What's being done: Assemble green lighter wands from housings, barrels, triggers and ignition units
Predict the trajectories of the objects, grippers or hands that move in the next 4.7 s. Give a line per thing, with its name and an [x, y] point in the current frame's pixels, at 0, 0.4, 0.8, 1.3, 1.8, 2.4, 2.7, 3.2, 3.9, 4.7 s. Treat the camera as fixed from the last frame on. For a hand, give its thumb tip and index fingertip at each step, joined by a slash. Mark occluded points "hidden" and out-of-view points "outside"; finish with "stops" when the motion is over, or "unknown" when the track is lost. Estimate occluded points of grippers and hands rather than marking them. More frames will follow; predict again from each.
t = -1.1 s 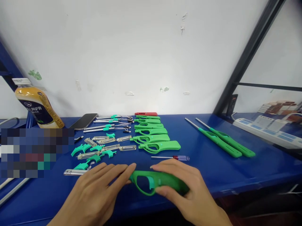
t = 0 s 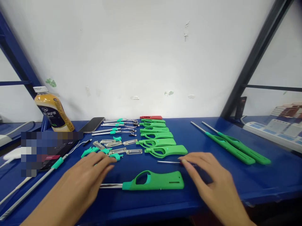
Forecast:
small screwdriver with purple and red handle: [178, 163] [184, 165] [185, 162] [185, 162] [191, 159] [214, 157] [218, 162] [217, 162] [219, 162] [220, 171]
left hand: [113, 169]/[117, 164] [104, 161]/[106, 162] [120, 157]/[124, 158] [117, 154]/[121, 158] [128, 159]/[128, 161] [168, 166]/[175, 168] [169, 164]/[173, 167] [173, 167]/[177, 171] [173, 169]/[180, 172] [179, 176]/[189, 171]
right hand: [184, 163]/[179, 162] [183, 164]/[179, 164] [186, 162]/[183, 163] [187, 162]/[183, 163] [194, 161]/[192, 158] [219, 153]/[225, 143] [221, 157]/[230, 150] [216, 159]/[227, 149] [225, 160]/[230, 152] [219, 172]/[222, 159]

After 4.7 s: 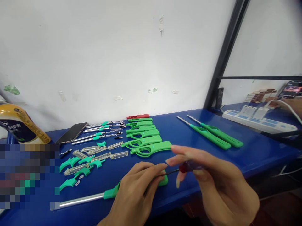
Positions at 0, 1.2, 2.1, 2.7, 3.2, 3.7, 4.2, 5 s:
green lighter wand: [113, 191] [118, 188] [119, 186] [120, 184] [120, 184] [114, 195] [101, 200] [101, 199]
small screwdriver with purple and red handle: [182, 168] [168, 159] [168, 161] [170, 162] [170, 163] [170, 158] [151, 159] [151, 159]
left hand: [161, 174]/[169, 168] [158, 171]/[170, 162] [159, 171]/[170, 159] [161, 174]/[172, 166] [161, 181]/[169, 169] [157, 188]/[163, 174] [143, 186]/[152, 170] [143, 187]/[150, 172]
right hand: [191, 166]/[187, 155] [169, 156]/[156, 152] [170, 160]/[158, 156] [173, 159]/[164, 151] [167, 157]/[159, 149] [174, 151]/[162, 140] [151, 152]/[138, 140] [151, 155]/[142, 142]

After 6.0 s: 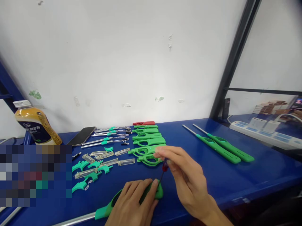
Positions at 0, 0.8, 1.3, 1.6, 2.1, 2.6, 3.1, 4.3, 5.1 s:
green lighter wand: [111, 205] [111, 205] [111, 206] [111, 206] [111, 206] [111, 206] [111, 208] [108, 214] [135, 189]
small screwdriver with purple and red handle: [165, 168] [165, 171] [164, 173] [165, 172] [164, 173] [164, 172] [192, 162] [175, 174] [175, 174]
left hand: [151, 198]/[158, 181] [151, 198]/[158, 182] [150, 199]/[158, 181] [151, 198]/[159, 181] [151, 198]/[159, 181] [151, 199]/[158, 182] [155, 202]/[156, 181] [150, 206]/[155, 190] [126, 193]/[143, 179]
right hand: [170, 164]/[157, 153] [166, 166]/[161, 152] [165, 166]/[156, 155] [162, 165]/[159, 157] [163, 165]/[156, 159] [160, 166]/[155, 151] [189, 156]/[196, 155] [163, 203]/[158, 198] [184, 190]/[179, 187]

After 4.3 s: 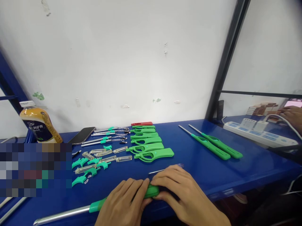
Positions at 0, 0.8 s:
green lighter wand: [106, 202] [131, 179]
left hand: [144, 196]/[149, 182] [122, 183]/[138, 171]
right hand: [156, 194]/[152, 189] [174, 180]/[170, 177]

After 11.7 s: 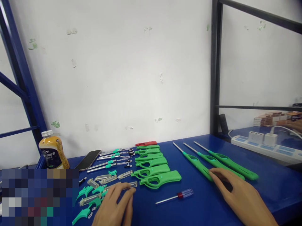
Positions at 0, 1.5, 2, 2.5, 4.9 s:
small screwdriver with purple and red handle: [178, 196] [189, 200] [201, 185] [200, 179] hidden
green housing half, outer side up: [162, 180] [162, 180] [162, 180] [162, 180] [170, 183]
right hand: [211, 173]/[209, 172] [194, 204]/[188, 201] [204, 190]/[199, 185] [200, 189]/[195, 178] [172, 188]/[167, 184]

